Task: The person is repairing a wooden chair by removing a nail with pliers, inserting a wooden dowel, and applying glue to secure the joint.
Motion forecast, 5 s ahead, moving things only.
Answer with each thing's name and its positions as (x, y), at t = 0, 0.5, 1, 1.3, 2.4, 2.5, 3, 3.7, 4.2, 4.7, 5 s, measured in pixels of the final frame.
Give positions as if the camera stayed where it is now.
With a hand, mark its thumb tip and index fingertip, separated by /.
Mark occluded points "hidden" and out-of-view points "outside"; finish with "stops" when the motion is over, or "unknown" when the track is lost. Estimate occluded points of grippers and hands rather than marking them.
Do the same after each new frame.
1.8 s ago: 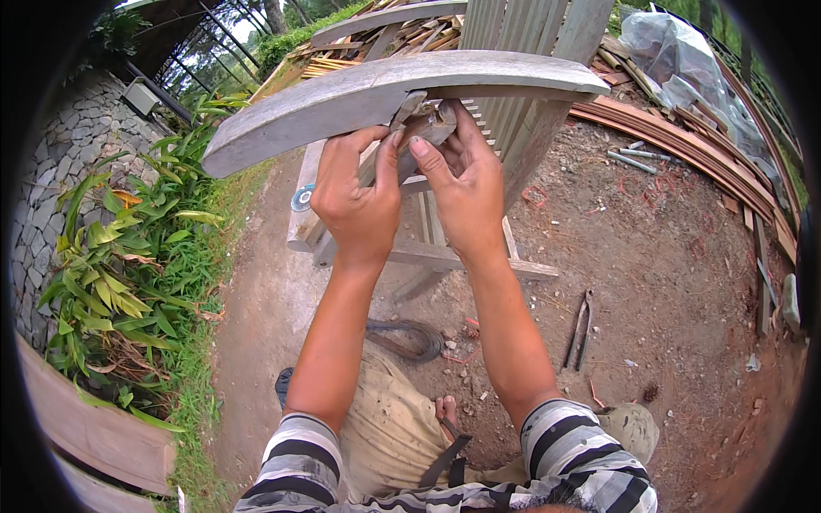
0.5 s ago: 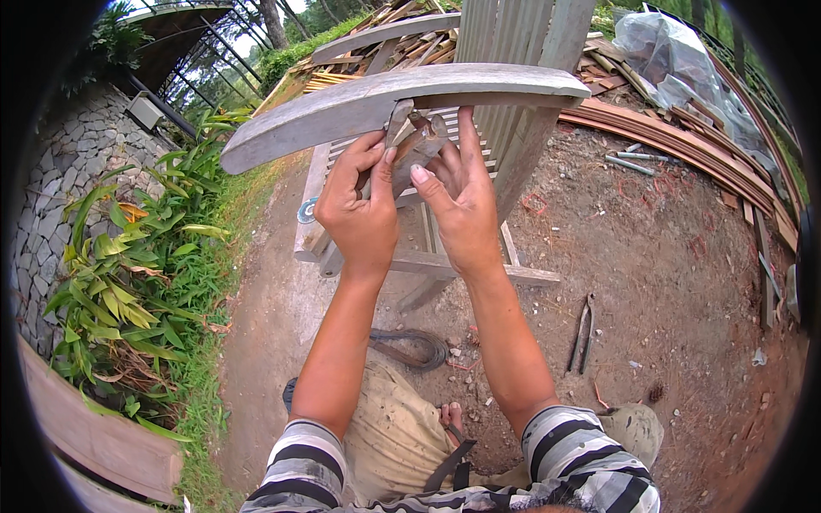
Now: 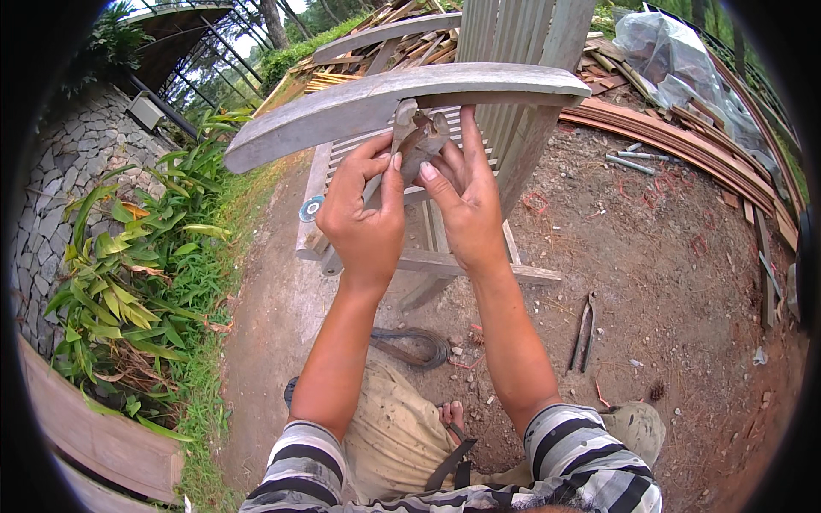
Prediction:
small broken wood piece: (404, 132) (412, 198) hidden hidden hidden hidden hidden (527, 377) stops
wooden armrest support strut: (378, 186) (384, 188) (376, 198) (384, 197) (404, 276) stops
left hand: (394, 162)/(389, 161) (396, 228)/(391, 227) (482, 336)/(493, 326) (459, 290)/(454, 296) (354, 189)/(392, 179) (350, 195)/(398, 186) (355, 193)/(403, 190) (362, 202)/(395, 189) (413, 202)/(456, 196) (427, 195)/(461, 183) (398, 208)/(427, 198)
right hand: (424, 166)/(465, 114) (469, 148)/(467, 114) (459, 152)/(462, 114) (458, 154)/(466, 113) (473, 168)/(460, 194) (459, 163)/(441, 200) (449, 163)/(434, 194) (457, 168)/(454, 194) (484, 185)/(485, 220) (586, 358)/(610, 359) (565, 356)/(588, 343)

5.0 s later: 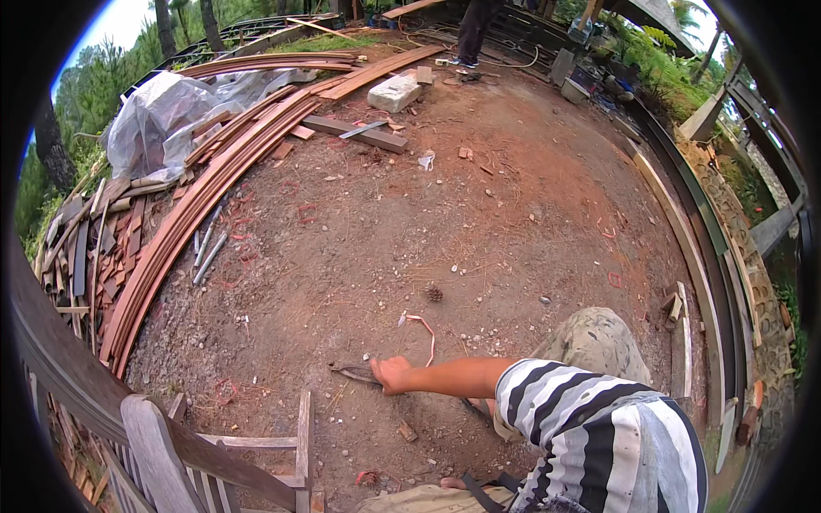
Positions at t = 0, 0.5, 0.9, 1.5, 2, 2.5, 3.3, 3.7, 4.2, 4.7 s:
long metal pincer pliers: (366, 376) (396, 379) (490, 415) (404, 505) outside outside outside outside outside outside
right hand: (386, 388)/(375, 363) (406, 398)/(396, 397) (477, 429)/(450, 419) (423, 502)/(389, 484) outside outside outside outside outside/(355, 490) outside/(407, 505)

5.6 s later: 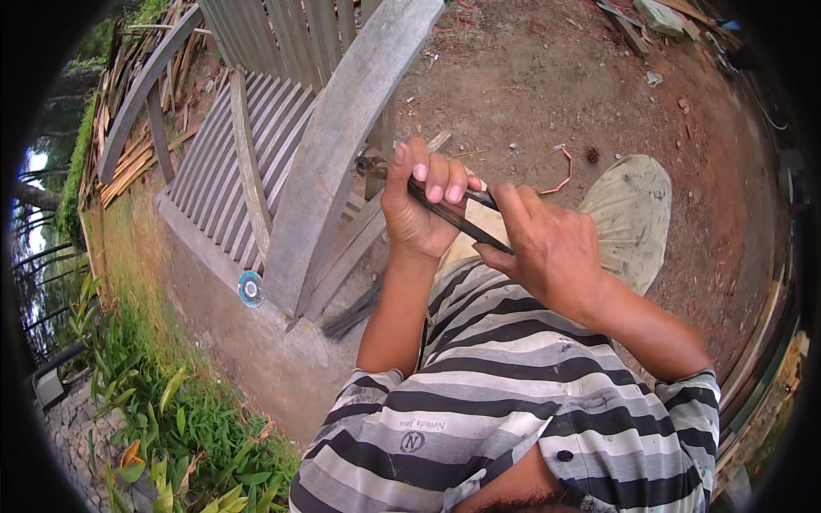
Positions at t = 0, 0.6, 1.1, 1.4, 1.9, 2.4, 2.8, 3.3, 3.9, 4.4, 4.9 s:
long metal pincer pliers: (439, 199) (440, 197) (448, 186) (451, 203) (447, 199) (440, 197) (452, 211) (452, 202) (450, 189) (439, 193) (440, 202)
left hand: (398, 146)/(412, 176) (396, 154)/(411, 173) (398, 153)/(417, 171) (383, 191)/(403, 202) (396, 169)/(411, 184) (405, 146)/(423, 165) (384, 194)/(396, 212) (381, 168)/(400, 197) (396, 166)/(416, 184) (401, 148)/(421, 174) (389, 169)/(412, 179)
right hand: (493, 253)/(496, 189) (494, 248)/(490, 182) (499, 236)/(503, 167) (487, 260)/(495, 184) (488, 250)/(496, 190) (496, 254)/(489, 179) (491, 281)/(485, 169) (491, 262)/(503, 129) (487, 261)/(497, 125) (505, 247)/(485, 145) (509, 271)/(496, 173)

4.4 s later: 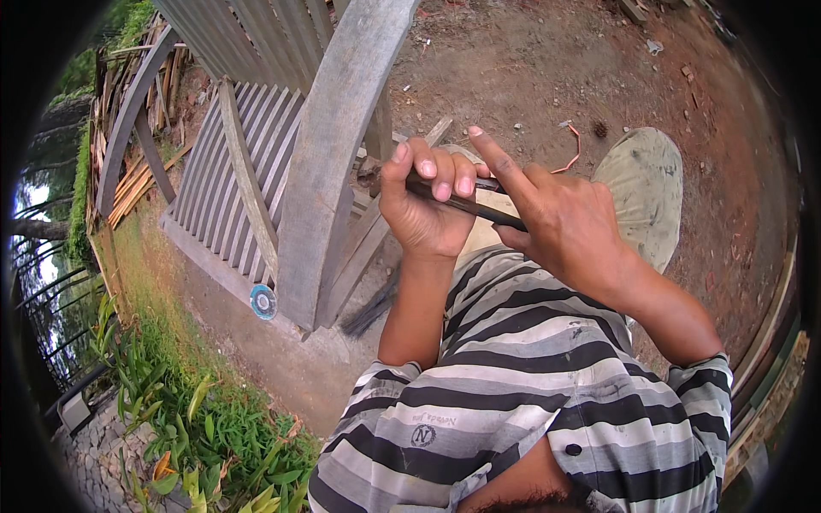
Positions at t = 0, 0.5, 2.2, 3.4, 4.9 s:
long metal pincer pliers: (443, 191) (445, 201) (458, 195) (445, 190) (529, 154)
left hand: (398, 149)/(421, 175) (385, 173)/(411, 182) (392, 170)/(413, 206) (385, 147)/(412, 175) (348, 176)/(362, 163)
right hand: (516, 240)/(487, 135) (522, 267)/(501, 164) (513, 256)/(492, 153) (505, 247)/(477, 151) (551, 199)/(530, 181)

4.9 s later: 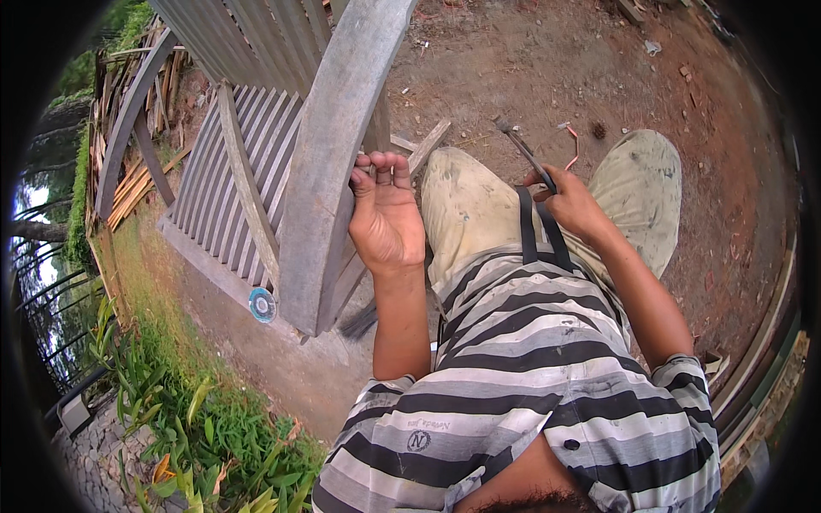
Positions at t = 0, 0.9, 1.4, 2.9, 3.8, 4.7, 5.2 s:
small broken wood piece: hidden hidden hidden (504, 207) (504, 207) (436, 144) (417, 74)
wooden armrest support strut: (349, 278) (349, 278) (349, 278) (349, 278) (349, 278) (355, 243) (324, 214)
small rusty nail: hidden (363, 167) (352, 184) (503, 148) hidden hidden hidden
left hand: (347, 177)/(362, 163) (352, 172)/(365, 143) (311, 222)/(347, 147) (453, 189)/(460, 189) (461, 299)/(467, 293) (384, 189)/(389, 187) (336, 186)/(344, 149)
right hand: (551, 201)/(530, 183) (372, 154)/(386, 184) (376, 185)/(377, 166) (505, 150)/(502, 149) (483, 205)/(474, 196) (413, 130)/(415, 140) (403, 20)/(402, 44)

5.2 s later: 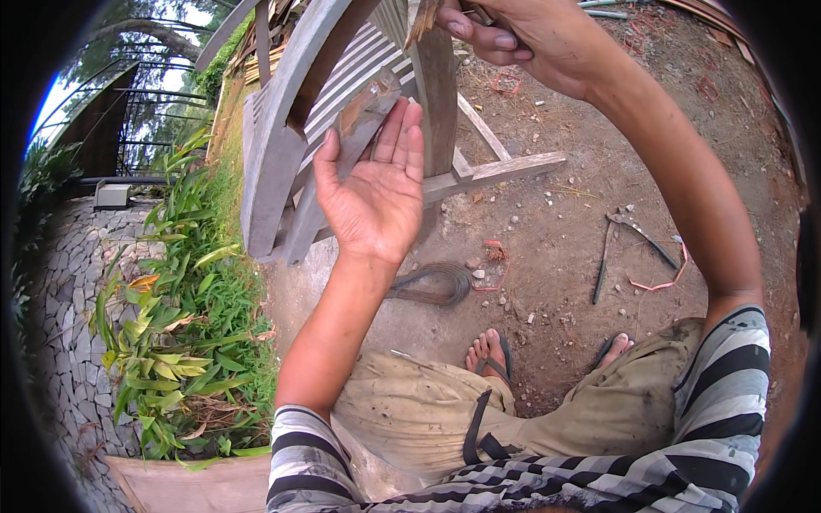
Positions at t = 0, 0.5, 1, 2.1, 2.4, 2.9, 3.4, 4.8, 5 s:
small broken wood piece: (422, 21) (464, 47) (517, 72) (555, 184) (557, 178) (477, 78) (387, 96) (371, 120) (371, 117)
wooden armrest support strut: (336, 160) (356, 175) (401, 212) (452, 233) (381, 204) (376, 178) (385, 167) (379, 174) (376, 174)
left hand: (327, 131)/(381, 104) (369, 134)/(415, 122) (411, 149)/(449, 144) (417, 191)/(437, 144) (392, 171)/(432, 148) (381, 145)/(420, 131) (347, 130)/(418, 113) stops
right hand: outside outside/(450, 23) (530, 53)/(530, 67) (563, 172)/(565, 180) (564, 161)/(567, 172) (489, 52)/(481, 50) (424, 78)/(405, 67) (414, 104)/(394, 103) (417, 98)/(395, 99)

